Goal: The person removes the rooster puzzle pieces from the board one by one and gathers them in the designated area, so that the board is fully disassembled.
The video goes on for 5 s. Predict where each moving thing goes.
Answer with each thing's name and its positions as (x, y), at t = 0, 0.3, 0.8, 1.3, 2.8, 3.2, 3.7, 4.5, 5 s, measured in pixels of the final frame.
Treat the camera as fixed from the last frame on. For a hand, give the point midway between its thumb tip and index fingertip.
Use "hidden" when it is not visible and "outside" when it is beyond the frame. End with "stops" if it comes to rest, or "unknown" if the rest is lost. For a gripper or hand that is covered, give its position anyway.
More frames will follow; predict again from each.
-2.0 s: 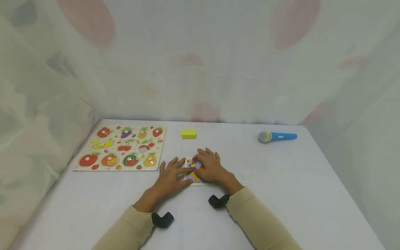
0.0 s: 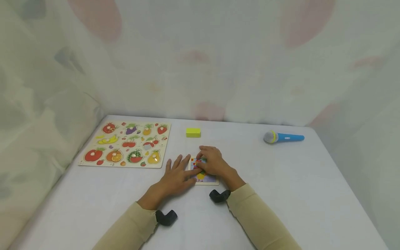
rooster head puzzle piece: (196, 162) (196, 162) (196, 162) (196, 162) (196, 162) (194, 162) (194, 162) (208, 149) (235, 143)
right hand: (192, 163) (192, 163) (194, 162) (193, 162) (189, 163) (188, 161) (186, 161) (204, 150) (231, 142)

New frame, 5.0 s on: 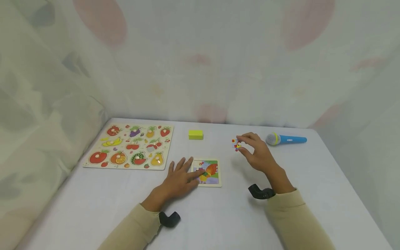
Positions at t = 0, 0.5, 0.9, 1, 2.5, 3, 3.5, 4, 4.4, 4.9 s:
rooster head puzzle piece: (237, 144) (253, 148) (256, 153) (255, 154) (243, 156) stops
right hand: (233, 144) (251, 148) (253, 154) (253, 154) (243, 156) (242, 154) (230, 141) (209, 147) (204, 156) (203, 163)

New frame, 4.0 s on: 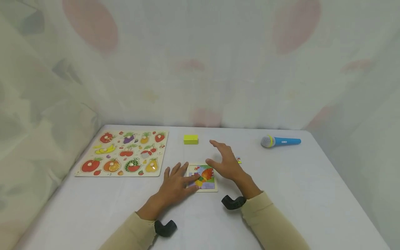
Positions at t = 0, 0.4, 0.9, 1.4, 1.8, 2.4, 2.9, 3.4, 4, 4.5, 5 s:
right hand: (204, 151) (199, 160) (198, 168) (199, 169) (198, 171) (197, 170) (196, 169) (199, 168) (197, 169) (196, 167) (202, 161)

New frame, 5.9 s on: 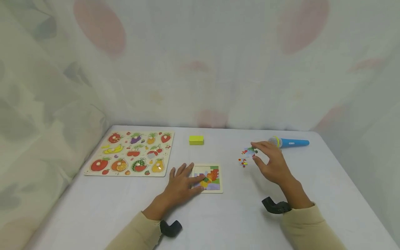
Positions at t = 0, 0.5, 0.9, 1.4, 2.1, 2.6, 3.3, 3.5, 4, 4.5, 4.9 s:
light blue puzzle piece: (249, 152) (263, 154) (262, 159) stops
right hand: (249, 151) (264, 154) (262, 158) (262, 160) (259, 149) (240, 149) (214, 157) (210, 161) (207, 168) (207, 171) (207, 172)

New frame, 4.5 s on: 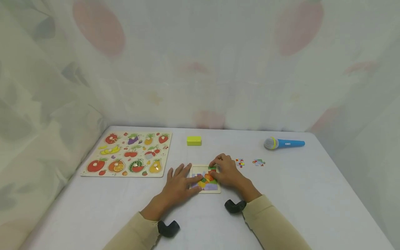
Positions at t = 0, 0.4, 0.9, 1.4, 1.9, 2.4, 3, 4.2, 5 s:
green and orange rooster tail puzzle piece: (212, 169) (212, 169) (212, 169) (212, 169) (212, 170) (215, 164) (238, 156) (276, 160) (277, 163)
right hand: (205, 171) (205, 172) (204, 172) (204, 171) (206, 171) (212, 162) (236, 155) (277, 159) (276, 156)

